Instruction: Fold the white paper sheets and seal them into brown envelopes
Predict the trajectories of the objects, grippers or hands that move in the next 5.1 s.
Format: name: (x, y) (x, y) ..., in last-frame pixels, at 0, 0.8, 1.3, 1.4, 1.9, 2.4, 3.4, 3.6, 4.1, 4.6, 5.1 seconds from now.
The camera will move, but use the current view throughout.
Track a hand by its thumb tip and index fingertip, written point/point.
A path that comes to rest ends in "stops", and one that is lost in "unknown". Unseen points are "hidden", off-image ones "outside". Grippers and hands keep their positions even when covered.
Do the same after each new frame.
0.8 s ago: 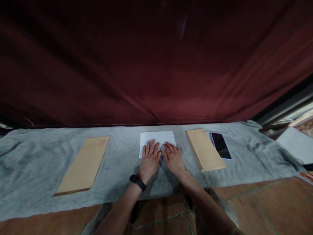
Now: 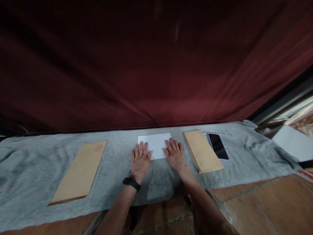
white paper sheet: (155, 146) (156, 146) (155, 146) (155, 146) (155, 147) (157, 145) (157, 153) (158, 152) (159, 156) (160, 157) (161, 157)
left hand: (150, 153)/(146, 144) (146, 153)/(142, 144) (144, 153)/(140, 145) (143, 152)/(140, 146) (144, 152)/(144, 152) (143, 144)/(147, 146) (145, 156)/(145, 151) (143, 149)/(142, 146) (160, 160)/(161, 152) (151, 157)/(154, 147) (142, 165)/(152, 153)
right hand: (165, 149)/(166, 141) (154, 154)/(153, 145) (162, 152)/(162, 143) (163, 152)/(164, 143) (159, 155)/(161, 144) (167, 152)/(158, 144) (170, 154)/(161, 150) (169, 159)/(161, 153) (172, 166)/(160, 159) (175, 167)/(162, 161) (179, 166)/(166, 159)

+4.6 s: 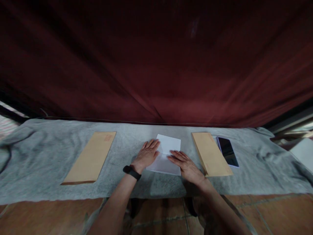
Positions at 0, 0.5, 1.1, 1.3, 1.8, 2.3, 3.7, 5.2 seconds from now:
white paper sheet: (166, 154) (168, 155) (169, 147) stops
left hand: (157, 153)/(161, 144) (148, 160)/(158, 149) (160, 152)/(160, 151) (159, 149)/(156, 154) (156, 148)/(155, 143) (174, 163)/(174, 152) (167, 160)/(168, 148) (170, 163)/(165, 150)
right hand: (181, 166)/(168, 159) (185, 165)/(172, 157) (179, 155)/(177, 150) (180, 152)/(179, 151) (179, 151)/(181, 143) (177, 150)/(177, 143) (173, 153)/(177, 144) (180, 149)/(181, 147)

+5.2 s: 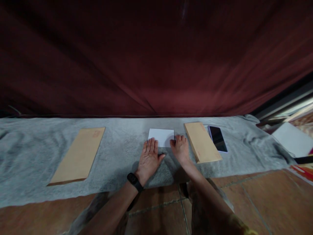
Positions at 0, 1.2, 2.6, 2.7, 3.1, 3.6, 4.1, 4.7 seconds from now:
white paper sheet: (161, 138) (163, 127) (163, 137) (163, 137) (163, 139) stops
left hand: (163, 155)/(157, 142) (146, 130)/(151, 130) (162, 146)/(161, 137) (162, 146)/(160, 136) (159, 142)/(156, 132) (162, 142)/(155, 131) (159, 142)/(156, 132) (87, 151)/(66, 152)
right hand: (172, 141)/(174, 138) (172, 138)/(170, 135) (161, 151)/(158, 142) (160, 151)/(158, 142) (162, 154)/(162, 143) (167, 155)/(168, 144) (163, 151)/(162, 141) (164, 150)/(162, 141)

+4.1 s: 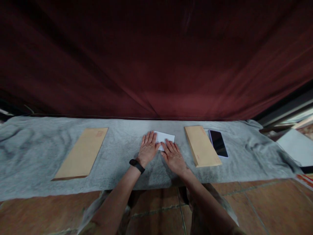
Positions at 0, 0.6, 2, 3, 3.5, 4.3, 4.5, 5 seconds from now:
brown envelope with red stamp mark: (85, 152) (83, 151) (139, 148) (140, 158) (140, 157) (141, 160) stops
left hand: (159, 144)/(157, 134) (90, 149)/(71, 149) (149, 170)/(147, 180) (148, 173)/(151, 143) (149, 171)/(152, 142) (149, 175)/(154, 146) (148, 176)/(154, 147) (147, 172)/(152, 144)
right hand: (163, 153)/(162, 144) (163, 152)/(162, 144) (159, 150)/(158, 150) (160, 159)/(157, 158) (166, 155)/(164, 149) (157, 160)/(155, 158) (158, 160)/(154, 155) (160, 157)/(158, 155)

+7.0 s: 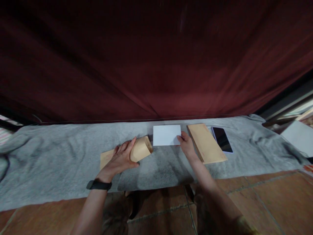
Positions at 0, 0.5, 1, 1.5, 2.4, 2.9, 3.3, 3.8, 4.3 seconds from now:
white paper sheet: (167, 135) (165, 143) (163, 146) (165, 147) (167, 143) hidden hidden hidden hidden
brown envelope with red stamp mark: (127, 155) (130, 153) (134, 153) (137, 153) (143, 154) (143, 154) (144, 153) (162, 132) (165, 136)
left hand: (136, 163)/(135, 139) (139, 164)/(139, 138) (143, 164)/(144, 138) (147, 166)/(148, 139) (151, 166)/(152, 139) (150, 167)/(152, 140) (151, 163)/(153, 139) (161, 149)/(154, 141) (170, 156)/(163, 146)
right hand: (177, 137)/(176, 136) (175, 141)/(173, 142) (170, 146)/(168, 148) (167, 146)/(168, 151) (164, 149)/(163, 151) (165, 149)/(166, 148) (165, 151)/(164, 151) (172, 145)/(172, 142) (170, 151)/(170, 150)

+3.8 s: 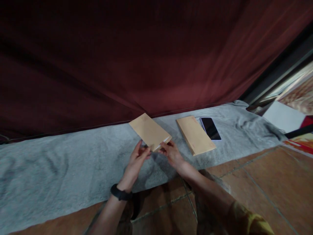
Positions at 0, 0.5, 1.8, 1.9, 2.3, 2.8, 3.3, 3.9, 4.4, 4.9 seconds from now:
brown envelope with red stamp mark: (150, 131) (153, 135) (155, 137) stops
left hand: (150, 149)/(143, 141) (159, 155)/(152, 145) (156, 157)/(151, 146) (157, 158)/(151, 146) (156, 160)/(151, 149) (154, 161)/(155, 159) (151, 157)/(153, 158) (167, 170)/(166, 157) (162, 172)/(162, 156) (163, 172)/(161, 157)
right hand: (161, 143)/(161, 140) (160, 149)/(160, 148) unknown

